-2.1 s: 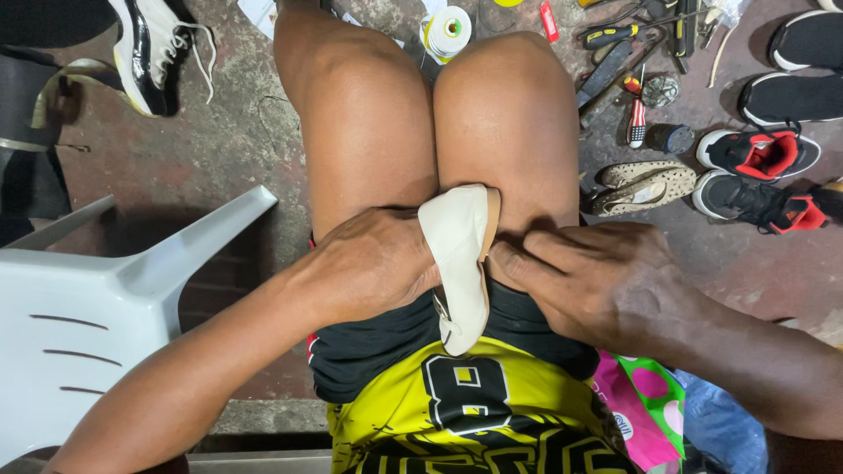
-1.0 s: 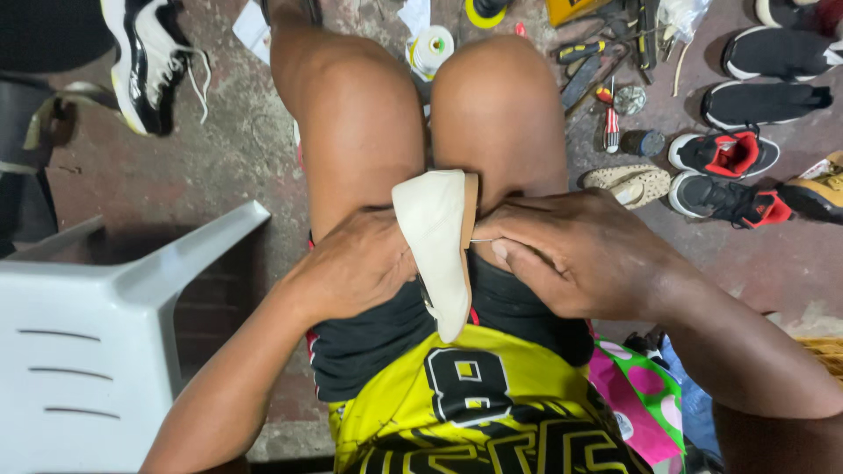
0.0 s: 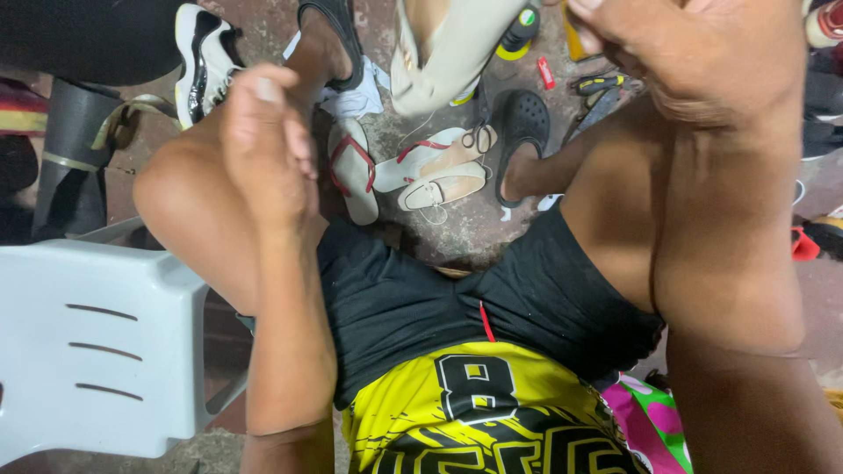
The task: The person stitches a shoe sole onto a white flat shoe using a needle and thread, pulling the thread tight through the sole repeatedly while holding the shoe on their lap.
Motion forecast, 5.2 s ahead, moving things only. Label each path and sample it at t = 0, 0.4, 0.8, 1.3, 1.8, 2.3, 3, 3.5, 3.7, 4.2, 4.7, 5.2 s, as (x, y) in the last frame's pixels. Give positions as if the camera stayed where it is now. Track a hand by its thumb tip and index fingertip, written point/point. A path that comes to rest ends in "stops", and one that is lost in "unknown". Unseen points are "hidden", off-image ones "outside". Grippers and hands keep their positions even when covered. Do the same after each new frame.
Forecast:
white flat shoe with tan sole: (445, 46) outside outside outside outside outside (468, 77) (533, 128) (634, 294) (488, 261) (453, 198) (457, 187)
stitching awl with brass-colored handle: hidden hidden hidden hidden hidden outside (608, 40) (685, 82) (652, 124) (584, 213) hidden hidden
white stitching thread: (419, 129) (425, 117) (431, 115) (435, 108) (421, 101) (422, 52) (379, 117) (337, 257) (392, 293) (414, 264) (429, 244) (441, 228)
left hand: (265, 88)/(290, 87) (383, 96)/(382, 104) (432, 156)/(425, 154) (430, 123)/(433, 128) (400, 71)/(398, 72) (355, 97)/(351, 93) (117, 256)/(132, 265) (237, 262)/(260, 259) (353, 280)/(383, 269) (440, 271)/(447, 246) (436, 224)/(437, 214) (440, 205)/(441, 191)
right hand: outside/(582, 19) outside outside outside unknown

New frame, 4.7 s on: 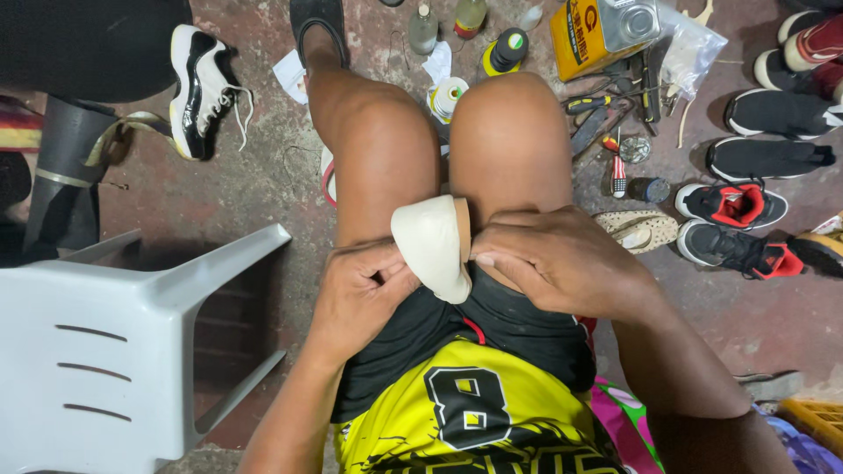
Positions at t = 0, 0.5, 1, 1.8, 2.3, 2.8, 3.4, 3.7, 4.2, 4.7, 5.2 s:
white flat shoe with tan sole: (436, 245) (440, 234) (447, 229) (440, 229) (433, 231) (439, 232) (447, 233) (451, 235) (455, 234) (405, 248) (378, 269)
stitching awl with brass-colored handle: hidden hidden hidden hidden hidden hidden (509, 199) (492, 185) (504, 186) (708, 211) (725, 220)
white stitching thread: (410, 294) (425, 273) (471, 242) (529, 204) (617, 159) (513, 199) (452, 216) (409, 227) (389, 214) (526, 222) (482, 211)
left hand: (421, 268)/(422, 258) (424, 251)/(425, 237) (433, 240)/(437, 228) (439, 229)/(434, 214) (430, 231)/(431, 217) (431, 237)/(431, 216) (436, 232)/(431, 200) (380, 236)/(374, 234) (422, 246)/(402, 225) (365, 229)/(376, 216) (321, 239)/(338, 222)
right hand: (491, 264)/(478, 254) (498, 255)/(491, 243) (476, 244)/(508, 229) (589, 193)/(644, 183) (712, 153)/(727, 149) (612, 230)/(615, 220) (470, 219)/(457, 144) (447, 200)/(438, 164) (448, 201)/(444, 149) (653, 218)/(651, 223) (680, 195)/(667, 184)

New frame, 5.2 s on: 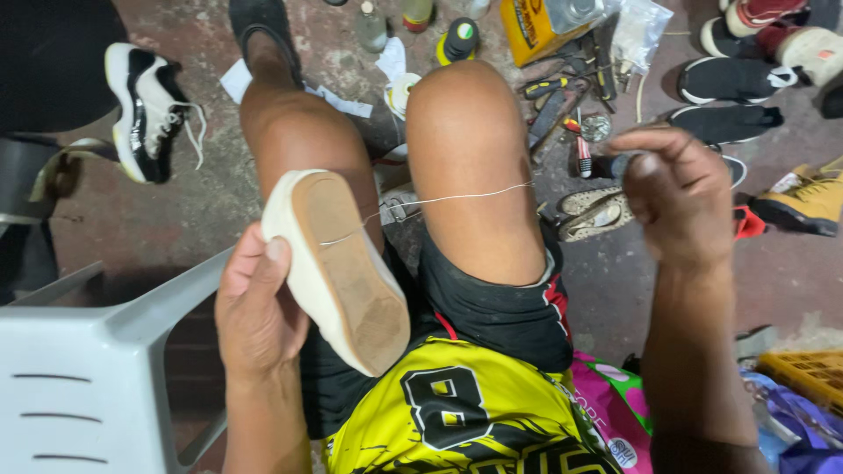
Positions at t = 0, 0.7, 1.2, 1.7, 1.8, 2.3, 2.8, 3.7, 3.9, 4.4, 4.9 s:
white flat shoe with tan sole: (337, 269) (368, 266) (404, 279) (402, 276) (402, 277) (406, 269) (419, 264) (426, 248) (418, 247) (439, 255) (424, 257)
stitching awl with brass-colored handle: (677, 185) (704, 200) (593, 240) (485, 280) (487, 281) (498, 265) (510, 238) (484, 238) (487, 227) (512, 220) (507, 221)
white stitching thread: (441, 199) (483, 228) (464, 242) (452, 235) (452, 235) (452, 235) (452, 235) hidden hidden (345, 264) (369, 258)
left hand: (272, 244)/(289, 224) (326, 249)/(334, 248) (357, 247)/(370, 242) (362, 255)/(372, 252) (362, 257)/(372, 253) (380, 271)/(396, 253) (421, 262)/(422, 226) (424, 252)/(428, 227) (417, 257)/(416, 232) (246, 277)/(244, 279) (337, 273)/(345, 274)
right hand: (632, 164)/(619, 154) (656, 221)/(648, 220) (558, 227)/(532, 212) (459, 276)/(424, 250) (461, 274)/(425, 248) (477, 259)/(447, 235) (487, 237)/(462, 226) (455, 236)/(457, 225) (460, 234)/(461, 226) (481, 232)/(483, 225) (481, 240)/(460, 223)

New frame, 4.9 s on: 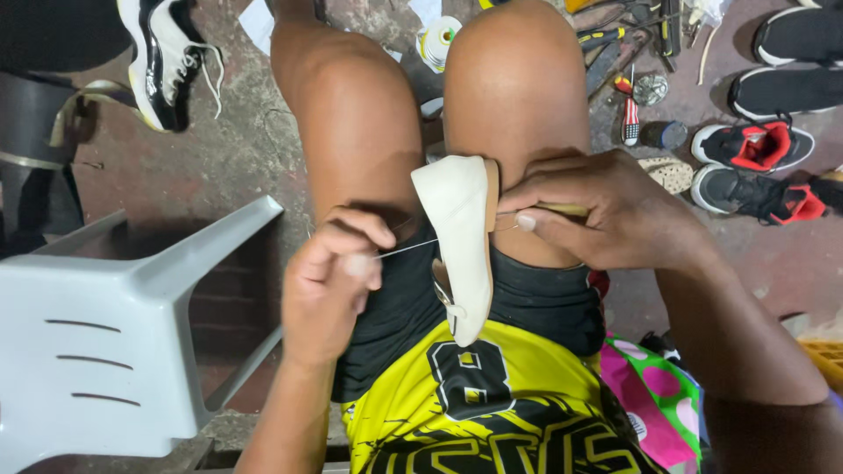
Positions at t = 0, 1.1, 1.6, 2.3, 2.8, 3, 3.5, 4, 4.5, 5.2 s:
white flat shoe with tan sole: (461, 241) (441, 252) (436, 249) (439, 240) (438, 231) (434, 233) (414, 198) (438, 242) (423, 231) (434, 235)
stitching awl with brass-colored handle: (556, 208) (511, 227) (473, 225) (486, 205) (494, 192) (497, 197) (504, 209) (513, 222) (560, 242) hidden
white stitching thread: (408, 248) (409, 261) (405, 257) (318, 210) (470, 191) (490, 189) (508, 196) (442, 216) (470, 246) (510, 171)
left hand: (368, 254)/(376, 254) (418, 230)/(433, 213) (425, 230)/(434, 215) (420, 231)/(429, 216) (426, 228)/(426, 223) (427, 216)/(415, 224) (499, 241)/(488, 210) (409, 228)/(406, 192) (474, 256)/(474, 174) (486, 255)/(457, 156)
right hand: (524, 226)/(504, 207) (500, 231)/(476, 215) (502, 238)/(473, 216) (466, 229)/(491, 212) (478, 222)/(536, 192) (526, 197)/(583, 181) (518, 234)/(576, 211) (468, 225)/(474, 200) (511, 261)/(514, 256) (742, 51)/(748, 38)

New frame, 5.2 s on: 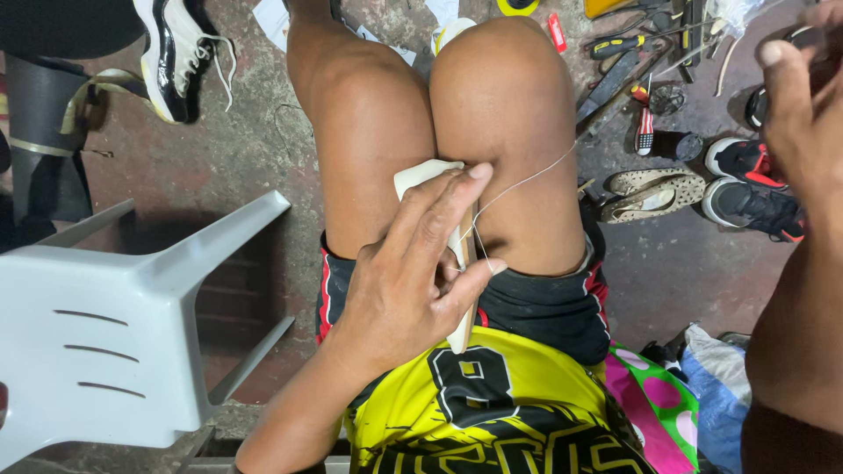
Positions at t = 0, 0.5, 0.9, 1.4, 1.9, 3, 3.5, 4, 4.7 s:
white flat shoe with tan sole: (448, 244) (455, 245) (459, 250) (441, 239) (445, 232) (443, 237) (436, 236) stops
stitching awl with brass-colored handle: hidden hidden (531, 229) (519, 216) (520, 211) (498, 199) (512, 186) (528, 173) (586, 200)
white stitching thread: (527, 179) (490, 219) (504, 212) (403, 242) (393, 232) (362, 254) (512, 206) (469, 227) (510, 207)
left hand: (500, 266)/(478, 166) (429, 240)/(417, 195) (443, 252)/(424, 214) (375, 251)/(342, 292) (370, 226)/(350, 195) (331, 238)/(321, 261) (402, 230)/(383, 220) (415, 236)/(366, 257) (417, 227)/(422, 195)
right hand: (769, 65)/(776, 52) (532, 225)/(512, 188) (474, 276)/(485, 176) (451, 248)/(457, 163) (455, 241)/(472, 142) (454, 267)/(479, 158) (586, 168)/(576, 194) (486, 184)/(498, 202) (618, 156)/(585, 150)

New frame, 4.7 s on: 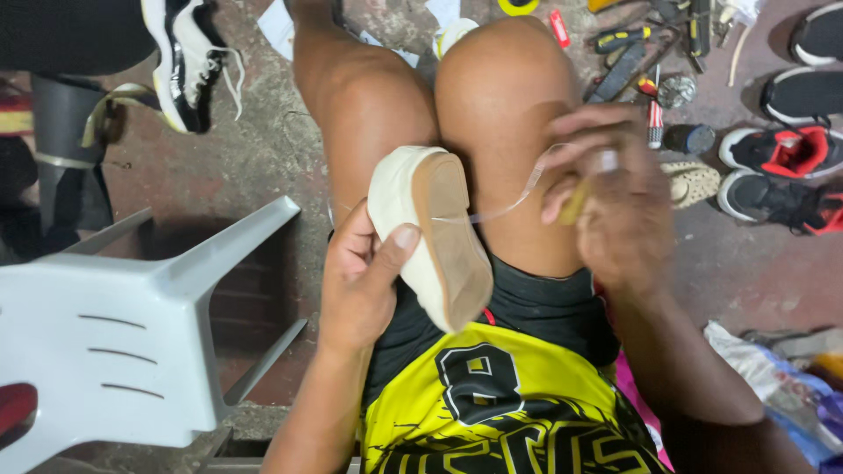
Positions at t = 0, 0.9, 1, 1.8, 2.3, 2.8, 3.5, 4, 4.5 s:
white flat shoe with tan sole: (429, 234) (424, 258) (423, 258) (449, 238) (462, 220) (464, 223) (465, 237) (457, 235) (440, 250)
stitching awl with brass-colored handle: (577, 198) (466, 253) (469, 251) (517, 221) (513, 212) (536, 216) (558, 202) (554, 201) (499, 226)
white stitching thread: (507, 207) (541, 153) (541, 153) (541, 153) (541, 153) (541, 153) (398, 217) (394, 241) (362, 193)
left hand: (410, 228)/(416, 196) (406, 254)/(407, 202) (409, 254)/(409, 203) (444, 230)/(446, 194) (461, 220)/(465, 171) (455, 217)/(456, 185) (325, 245)/(311, 222) (312, 239)/(329, 250) (417, 227)/(432, 217)
right hand: (607, 152)/(576, 148) (477, 257)/(450, 233) (480, 256)/(453, 230) (532, 221)/(503, 203) (525, 211)/(513, 193) (505, 204)/(513, 195) (519, 217)/(510, 205) (513, 211)/(499, 203) (506, 232)/(479, 218)

